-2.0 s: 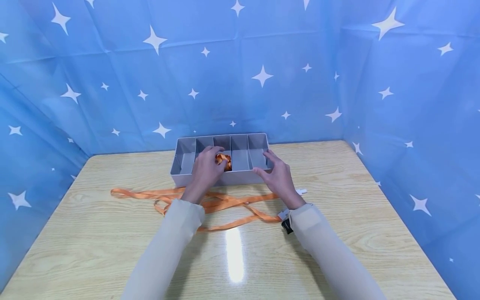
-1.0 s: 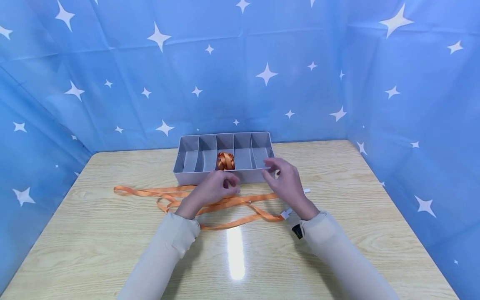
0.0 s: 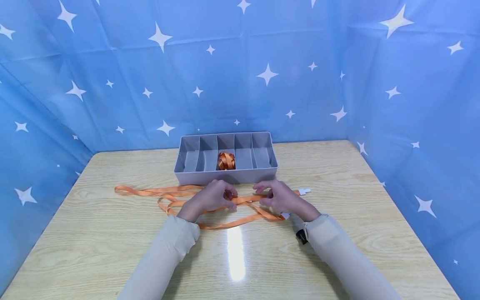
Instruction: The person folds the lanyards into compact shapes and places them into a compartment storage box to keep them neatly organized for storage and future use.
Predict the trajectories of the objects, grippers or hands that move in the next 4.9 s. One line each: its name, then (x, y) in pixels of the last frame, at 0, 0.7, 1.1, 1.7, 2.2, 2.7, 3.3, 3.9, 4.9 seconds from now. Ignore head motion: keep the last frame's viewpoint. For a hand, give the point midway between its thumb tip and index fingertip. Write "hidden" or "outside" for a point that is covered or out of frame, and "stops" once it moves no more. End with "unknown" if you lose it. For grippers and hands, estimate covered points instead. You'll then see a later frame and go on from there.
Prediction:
orange lanyard with white clip: (243, 200) (244, 202) (244, 203) (244, 199) (245, 190) (245, 183) (241, 173) (245, 169) (252, 172)
left hand: (243, 204) (243, 205) (242, 205) (245, 205) (249, 198) (246, 188) (249, 172) (253, 159) (261, 152)
right hand: (262, 196) (262, 199) (263, 203) (260, 201) (258, 195) (259, 181) (262, 174) (261, 171) (255, 173)

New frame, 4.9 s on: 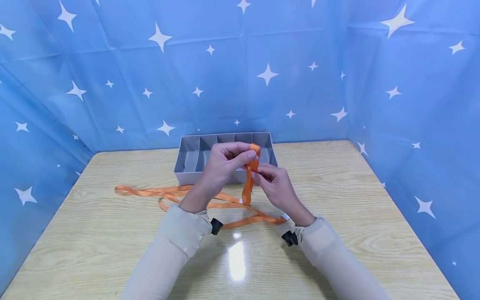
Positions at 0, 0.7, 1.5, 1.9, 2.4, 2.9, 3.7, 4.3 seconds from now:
left hand: (261, 153) (262, 153) (262, 153) (261, 151) (249, 138) (243, 138) (246, 148) (252, 158)
right hand: (255, 173) (250, 184) (250, 183) (252, 182) (252, 187) (252, 187) (254, 179) (261, 176)

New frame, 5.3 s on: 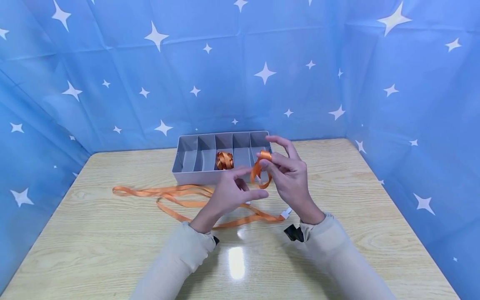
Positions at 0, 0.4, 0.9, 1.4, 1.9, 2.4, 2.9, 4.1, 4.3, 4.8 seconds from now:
left hand: (271, 181) (276, 184) (271, 180) (269, 180) (266, 183) (264, 180) (263, 178) (257, 171) stops
right hand: (266, 161) (266, 160) (267, 159) (269, 158) (272, 158) (274, 154) (277, 150) (262, 167) (257, 174) (253, 180)

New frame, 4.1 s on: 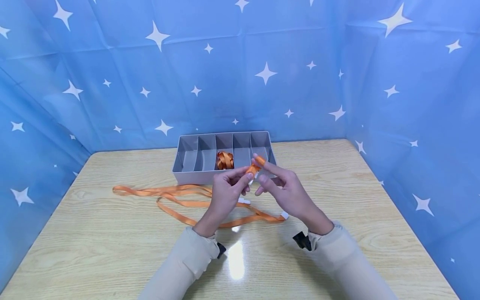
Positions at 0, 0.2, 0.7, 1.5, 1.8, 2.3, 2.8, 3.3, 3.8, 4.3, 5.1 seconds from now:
orange lanyard with white clip: (255, 167) (254, 167) (254, 166) (253, 164) (252, 163) (251, 164) (248, 161) (244, 153) (241, 150) (243, 153) (246, 157)
left hand: (258, 171) (257, 170) (257, 168) (258, 167) (257, 167) (256, 168) (253, 165) (249, 155) (246, 151) (249, 153) (254, 158)
right hand: (263, 167) (258, 174) (254, 180) (252, 184) (252, 183) (257, 180) (262, 177) (272, 159) stops

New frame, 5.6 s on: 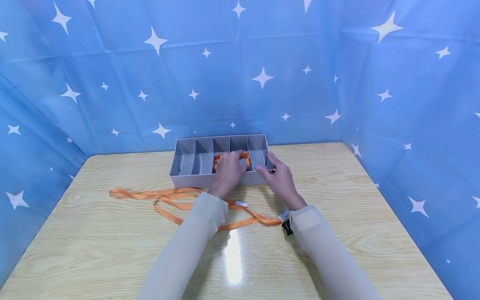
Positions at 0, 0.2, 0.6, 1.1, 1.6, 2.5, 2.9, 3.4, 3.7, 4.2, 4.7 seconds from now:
orange lanyard with white clip: (173, 193) (173, 193) (173, 193) (173, 193) (173, 193) (173, 193) (183, 193) (187, 193) (189, 193) (193, 192) (201, 187)
left hand: (252, 158) (252, 158) (252, 157) (248, 162) (238, 174) (220, 193) (213, 196) (208, 194) (205, 196) (203, 194) (206, 188)
right hand: (268, 159) (269, 159) (268, 159) (268, 159) (255, 172) (238, 195) (242, 203) (248, 205) (247, 208) (246, 206) (251, 199)

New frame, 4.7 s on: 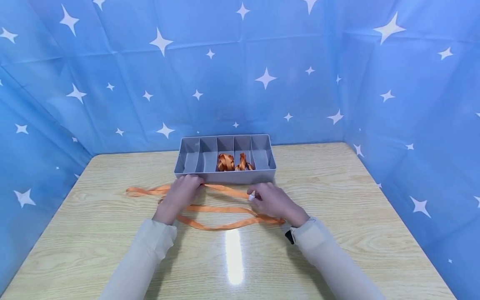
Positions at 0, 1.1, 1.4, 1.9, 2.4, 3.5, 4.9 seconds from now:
orange lanyard with white clip: (205, 186) (228, 160) (235, 159) (243, 160) (245, 161) (238, 162) (239, 165)
left hand: (209, 187) (231, 159) (237, 155) (245, 157) (246, 156) (237, 152) (244, 143)
right hand: (254, 198) (252, 202) (250, 202) (247, 191) (249, 174) (246, 177) (245, 180)

